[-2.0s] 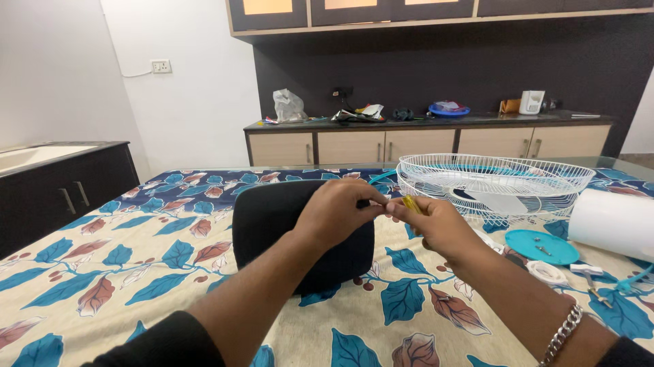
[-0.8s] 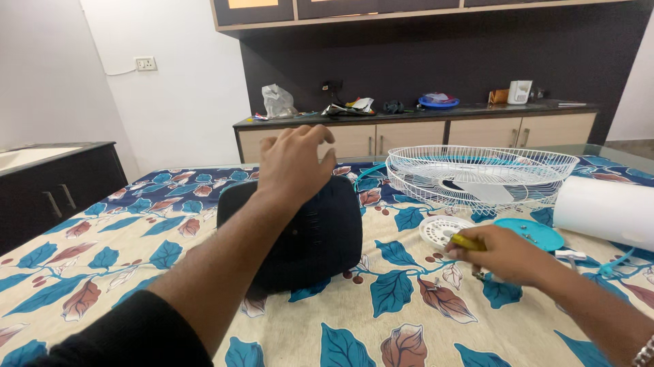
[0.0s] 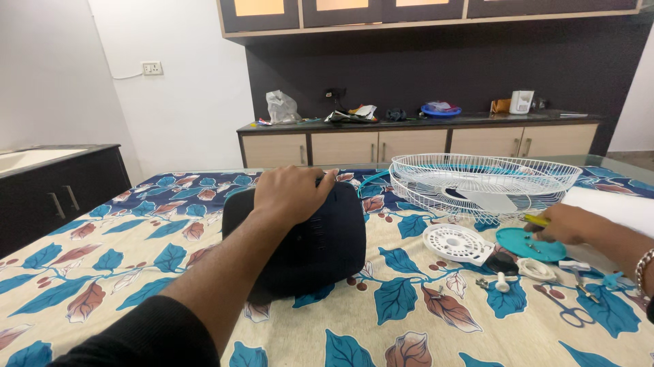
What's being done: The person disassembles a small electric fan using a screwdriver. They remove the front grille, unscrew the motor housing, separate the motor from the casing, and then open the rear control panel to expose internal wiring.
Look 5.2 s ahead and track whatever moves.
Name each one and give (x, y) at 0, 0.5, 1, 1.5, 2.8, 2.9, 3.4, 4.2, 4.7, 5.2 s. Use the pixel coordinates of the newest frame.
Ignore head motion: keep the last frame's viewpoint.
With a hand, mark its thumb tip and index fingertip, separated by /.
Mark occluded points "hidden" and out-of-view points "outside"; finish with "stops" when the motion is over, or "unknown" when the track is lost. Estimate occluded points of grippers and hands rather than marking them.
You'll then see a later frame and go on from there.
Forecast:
yellow-handled screwdriver: (535, 220) (537, 223) (538, 221) (534, 221) (537, 215) (539, 214) (530, 228) (528, 225) (539, 210) (526, 199)
right hand: (537, 239)/(528, 231) (537, 241)/(528, 233) (540, 237)/(531, 228) (528, 238)/(530, 228) (533, 235)/(525, 228) (535, 235)/(529, 227) (527, 244)/(520, 237) (521, 241)/(519, 237) (522, 224)/(526, 227) (502, 217)/(502, 213)

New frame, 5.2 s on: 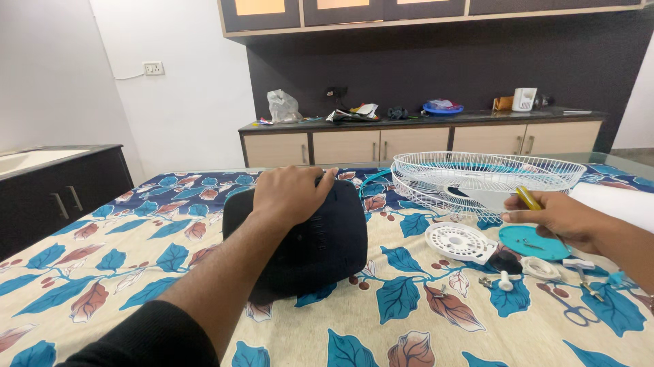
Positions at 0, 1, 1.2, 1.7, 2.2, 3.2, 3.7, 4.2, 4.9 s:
yellow-handled screwdriver: (528, 199) (455, 271) (455, 271) (459, 271) (450, 269) (452, 275) (423, 237) (390, 220) (386, 216)
black vented fan base cover: (295, 240) (295, 240) (295, 240) (295, 240) (295, 240) (295, 240) (295, 240) (306, 231) (312, 218)
left hand: (334, 174)/(318, 178) (334, 173)/(318, 179) (334, 174)/(317, 180) (334, 173)/(317, 179) (334, 174)/(317, 180) (335, 173)/(318, 177) (272, 158)/(263, 153) (255, 245)/(233, 249) (267, 231)/(251, 232)
right hand: (504, 217)/(504, 213) (449, 296)/(443, 285) (449, 295)/(442, 284) (454, 292)/(446, 282) (449, 285)/(435, 278) (445, 300)/(448, 280) (401, 247)/(407, 246) (362, 232)/(375, 238) (362, 228)/(372, 230)

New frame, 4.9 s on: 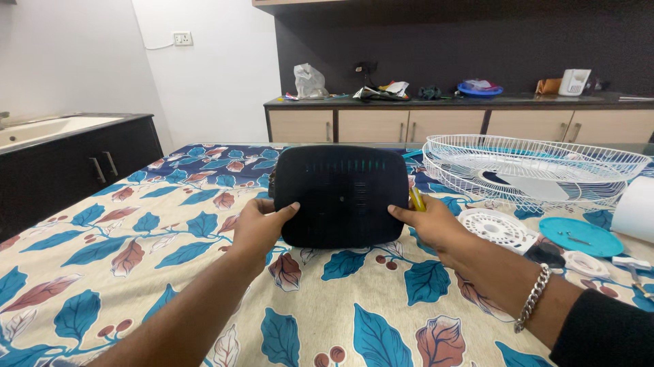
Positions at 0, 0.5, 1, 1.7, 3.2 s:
yellow-handled screwdriver: (417, 199) (439, 211) (487, 242) (466, 267) (433, 254)
black vented fan base cover: (340, 197) (349, 228) (374, 304) stops
small metal screws: (472, 282) (472, 282) (472, 282) hidden (430, 288)
left hand: (294, 206)/(277, 207) (292, 248)/(285, 231) (292, 282)/(313, 277) (308, 242)/(309, 234) (310, 242)/(308, 243)
right hand: (391, 209)/(401, 213) (411, 237)/(418, 224) (472, 271)/(466, 257) (479, 291)/(470, 282) (440, 286)/(433, 276)

